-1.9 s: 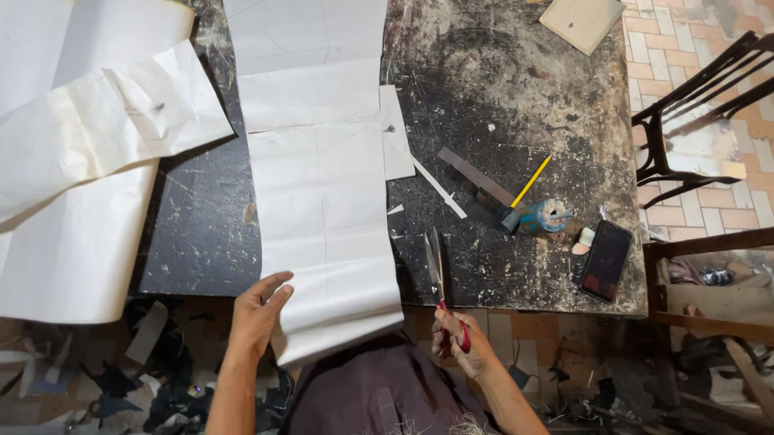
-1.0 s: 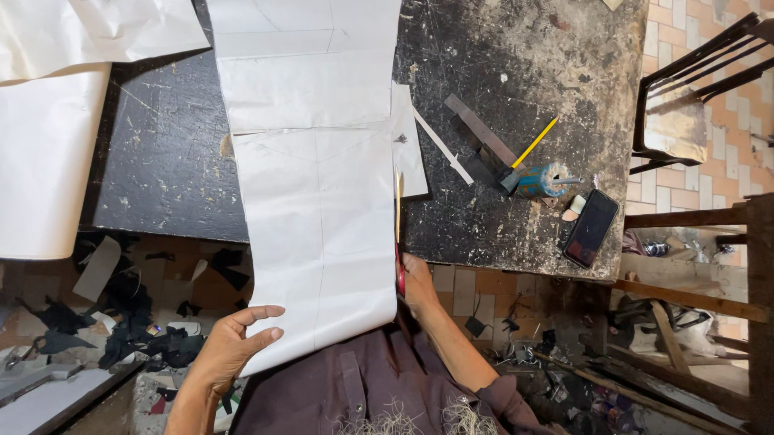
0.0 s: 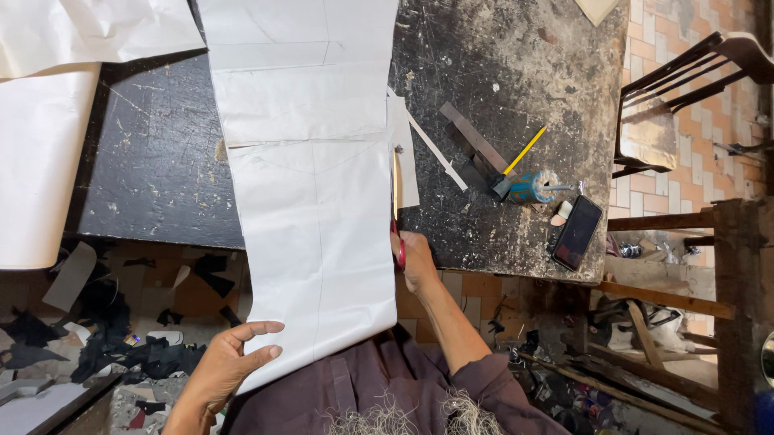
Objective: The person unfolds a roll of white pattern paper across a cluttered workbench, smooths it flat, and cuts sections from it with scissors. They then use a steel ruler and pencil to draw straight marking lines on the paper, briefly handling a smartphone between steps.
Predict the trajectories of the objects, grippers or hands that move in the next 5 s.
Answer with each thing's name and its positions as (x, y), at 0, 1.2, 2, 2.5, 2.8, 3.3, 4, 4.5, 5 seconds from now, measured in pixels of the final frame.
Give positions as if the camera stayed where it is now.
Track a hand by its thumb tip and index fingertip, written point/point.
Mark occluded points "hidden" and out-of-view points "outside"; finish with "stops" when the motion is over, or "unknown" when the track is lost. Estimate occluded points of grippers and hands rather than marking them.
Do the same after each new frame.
long white paper pattern piece: (308, 151) (303, 142) (293, 125) (242, 151) (214, 158) (197, 165) (263, 180) (364, 182) (294, 121)
red-handled scissors: (395, 217) (399, 172) (443, 188) (475, 143) (470, 166) stops
left hand: (279, 350)/(280, 332) (276, 352)/(281, 331) (258, 322)/(262, 304) (158, 387)/(152, 359) (128, 373)/(122, 345) outside/(18, 345) outside/(38, 330) outside outside
right hand: (385, 231)/(377, 241) (379, 160)/(373, 183) (417, 214)/(435, 232) (422, 169)/(438, 148) (341, 70)/(365, 46) (348, 77)/(353, 58) (456, 128)/(455, 102) (537, 239)/(554, 223) (387, 330)/(393, 321)

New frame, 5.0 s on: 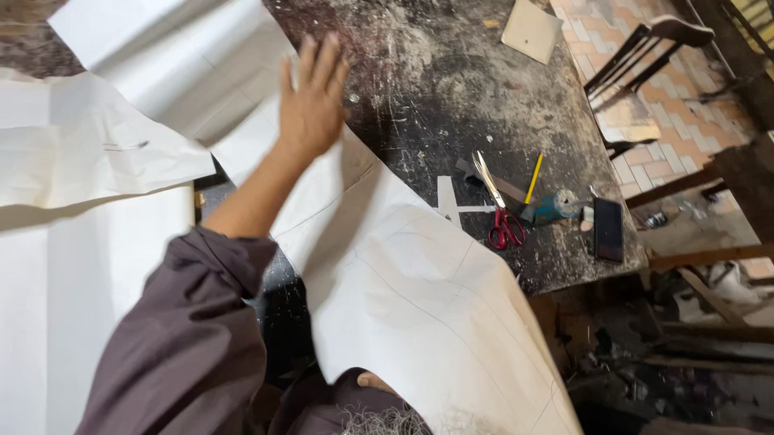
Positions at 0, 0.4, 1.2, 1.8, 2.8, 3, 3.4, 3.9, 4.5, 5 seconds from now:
long white paper pattern piece: (345, 224) (377, 249) (392, 261) (376, 266) (336, 252) (331, 255) (330, 240) (326, 249) (326, 246) (322, 255)
blue glue can: (555, 208) (555, 208) (552, 207) (578, 217) (439, 211) (438, 212) (443, 216) (445, 206) stops
silver-handled glue brush: (569, 202) (569, 202) (569, 202) (610, 217) (460, 194) (467, 193) (483, 209) (444, 253) (400, 240) (455, 237)
left hand: (346, 109)/(345, 54) (402, 193)/(389, 150) (407, 361)/(419, 311) (407, 357)/(424, 347) (371, 268)/(365, 225) (417, 255)/(402, 195) (447, 238)/(432, 194) (386, 255)/(382, 223) (382, 250)/(380, 240) (387, 265)/(374, 235)
right hand: (474, 375)/(475, 364) (526, 405)/(527, 400) (530, 217)/(576, 180) (556, 221)/(602, 194) (461, 185)/(463, 188) (468, 183)/(469, 192) (495, 193)/(493, 206) (461, 241)/(452, 247) (405, 233)/(406, 234) (455, 231)/(454, 232)

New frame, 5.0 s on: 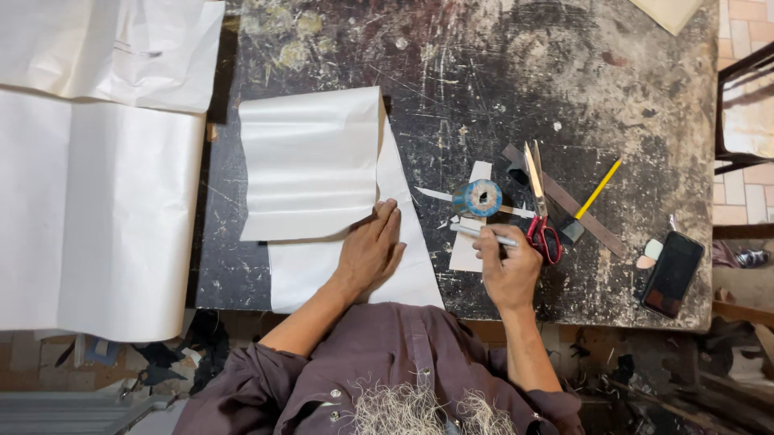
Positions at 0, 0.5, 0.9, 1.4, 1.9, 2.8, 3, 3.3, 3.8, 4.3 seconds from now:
long white paper pattern piece: (333, 217) (331, 211) (331, 203) (327, 207) (318, 208) (334, 220) (341, 216) (341, 219) (353, 188) (361, 178)
silver-handled glue brush: (484, 234) (470, 252) (343, 260) hidden hidden hidden (411, 217) (510, 191) (707, 203) (707, 203)
left hand: (400, 244)/(394, 208) (361, 259)/(376, 236) (258, 160)/(242, 118) (295, 258)/(277, 235) (281, 252)/(275, 249) (312, 277)/(295, 252) (327, 283)/(297, 245) (329, 259)/(319, 233) (365, 134)/(345, 77) (393, 183)/(394, 141)
right hand: (484, 231)/(483, 231) (482, 246)/(477, 245) (368, 250)/(364, 251) (298, 193)/(295, 192) (300, 196)/(300, 189) (329, 214)/(330, 202) (419, 214)/(424, 214) (488, 189)/(508, 194) (530, 264)/(555, 252) (478, 262)/(523, 230)

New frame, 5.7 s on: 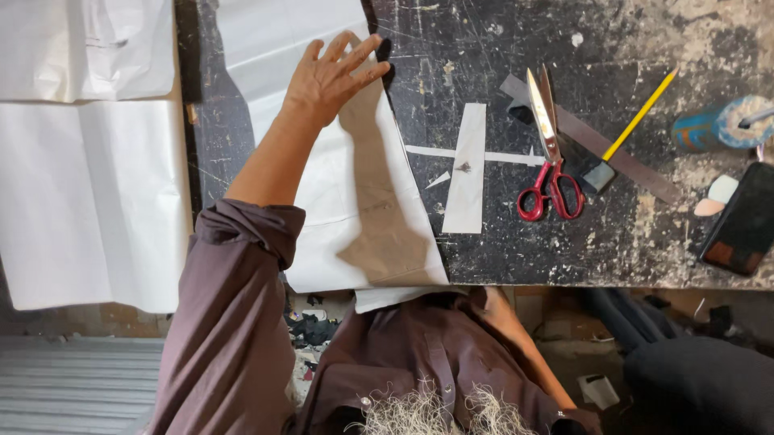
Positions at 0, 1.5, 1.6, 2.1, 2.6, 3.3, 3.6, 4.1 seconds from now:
long white paper pattern piece: (339, 163) (282, 220) (275, 222) (369, 197) (385, 156) (391, 146) (388, 139) (384, 128)
left hand: (331, 86)/(396, 56) (175, 87)/(168, 92) (139, 91)/(133, 93) (162, 177)/(150, 143) (246, 209)/(221, 212) (363, 217)/(358, 161) (324, 167)/(306, 118) (350, 217)/(336, 175)
right hand: (449, 295)/(459, 266) (428, 302)/(471, 287) (420, 299)/(457, 271) (568, 198)/(590, 167) (430, 14)/outside (374, 224)/(385, 184) (369, 225)/(381, 183) (543, 259)/(581, 239)

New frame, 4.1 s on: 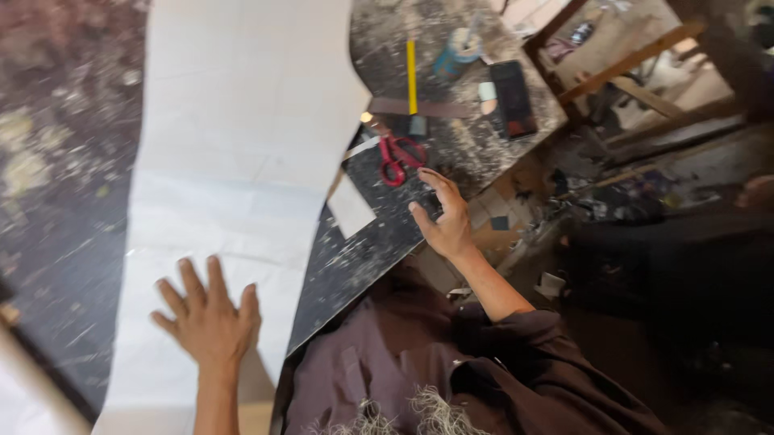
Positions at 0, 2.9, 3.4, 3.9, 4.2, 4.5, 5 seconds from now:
long white paper pattern piece: (230, 193) (275, 159) (275, 159) (275, 159) (220, 203) (217, 209) (223, 214)
red-handled scissors: (389, 145) (389, 145) (389, 145) (389, 145) (389, 145) (372, 151) (402, 154)
right hand: (414, 205)/(424, 174) (529, 116)/(527, 123) (530, 118)/(527, 125) (531, 114)/(532, 120) (492, 128)/(497, 116) (392, 179)/(394, 163) (411, 168)/(412, 169)

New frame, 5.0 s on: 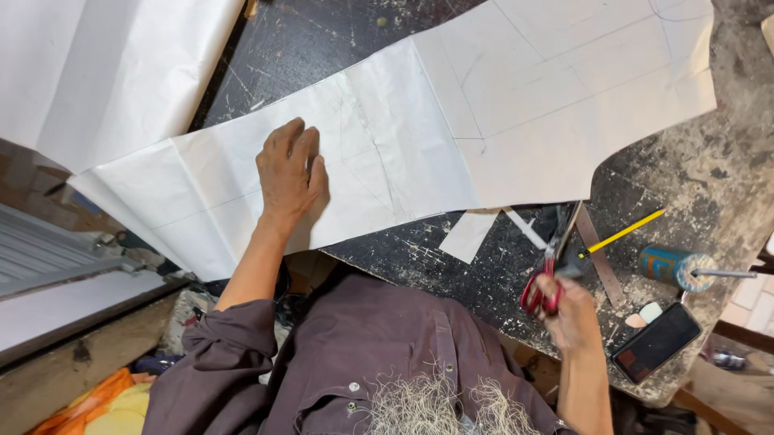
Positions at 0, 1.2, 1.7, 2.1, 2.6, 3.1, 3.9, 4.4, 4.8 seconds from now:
red-handled scissors: (550, 266) (522, 289) stops
steel ruler: (597, 254) (597, 254) (597, 254) (597, 254) (597, 254) (597, 254) (596, 274) (497, 279) (388, 222)
small tapered paper offcut: (468, 234) (468, 234) (481, 231) (488, 220) (483, 226) (471, 232) stops
left hand: (319, 159)/(313, 129) (362, 145)/(369, 117) (385, 156)/(371, 116) (384, 157)/(372, 116) (381, 156)/(370, 116) (399, 245)/(393, 200) (309, 198)/(310, 210) (319, 203)/(316, 184) (349, 205)/(324, 171)
right hand: (538, 279)/(536, 279) (481, 288)/(504, 248) (381, 244)/(400, 196) (406, 257)/(421, 228) (408, 268)/(424, 233) (603, 277)/(622, 256) (628, 332)/(627, 324) (555, 332)/(553, 324) (426, 261)/(430, 240)

